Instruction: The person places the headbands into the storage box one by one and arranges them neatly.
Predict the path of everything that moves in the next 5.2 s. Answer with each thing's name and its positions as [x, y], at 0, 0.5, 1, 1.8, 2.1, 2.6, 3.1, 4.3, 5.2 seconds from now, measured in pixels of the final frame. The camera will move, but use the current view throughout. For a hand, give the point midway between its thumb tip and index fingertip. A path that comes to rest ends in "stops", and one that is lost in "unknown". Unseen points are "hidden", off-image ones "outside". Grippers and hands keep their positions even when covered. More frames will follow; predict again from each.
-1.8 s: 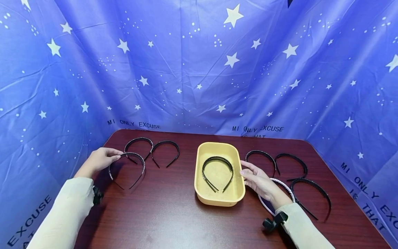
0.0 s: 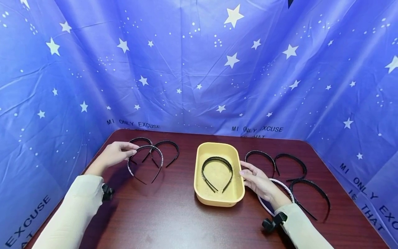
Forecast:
black headband with pale beads: [148, 147] [155, 145] [161, 143] [173, 142] [178, 143] [189, 142] [196, 142] [213, 148] [218, 151]
left hand: [139, 150] [144, 149] [151, 148] [164, 147] [169, 147] [180, 146] [187, 147] [206, 151] [213, 153]

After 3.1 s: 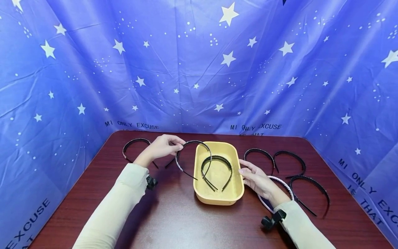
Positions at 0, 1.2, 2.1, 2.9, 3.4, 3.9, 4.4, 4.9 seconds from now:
black headband with pale beads: [195, 142] [211, 147] [217, 150] [217, 152] stops
left hand: [186, 146] [205, 150] [212, 152] stops

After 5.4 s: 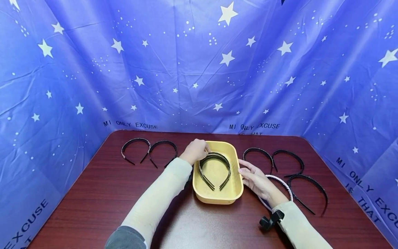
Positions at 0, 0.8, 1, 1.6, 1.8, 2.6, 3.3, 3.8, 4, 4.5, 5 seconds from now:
left hand: [210, 153] [211, 153] [211, 151] [201, 145] [195, 143] [175, 137] [160, 139] [156, 143] [157, 144] [157, 145] [160, 141]

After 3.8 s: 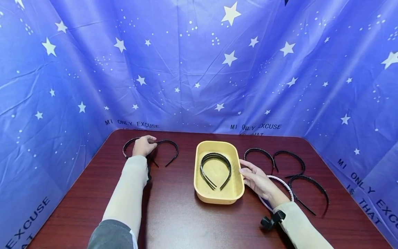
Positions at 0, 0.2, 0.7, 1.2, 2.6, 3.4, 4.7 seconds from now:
black toothed headband: [165, 141] [165, 141] [166, 141] [168, 140] [173, 138] [176, 136] [194, 137]
left hand: [157, 142] [158, 143] [158, 144] [161, 141] [165, 140] [168, 138] [186, 140]

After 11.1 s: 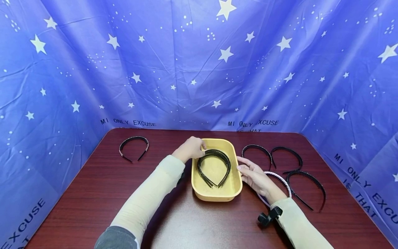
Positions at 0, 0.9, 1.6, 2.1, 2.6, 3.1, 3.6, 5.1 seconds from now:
black headband with pink and white beads: [135, 138] [135, 138] [135, 138] [135, 138] [135, 138] [135, 138] [133, 138] [146, 124]
left hand: [208, 152] [200, 144] [176, 138] [158, 137] [136, 134] [124, 137] [123, 146] [134, 131]

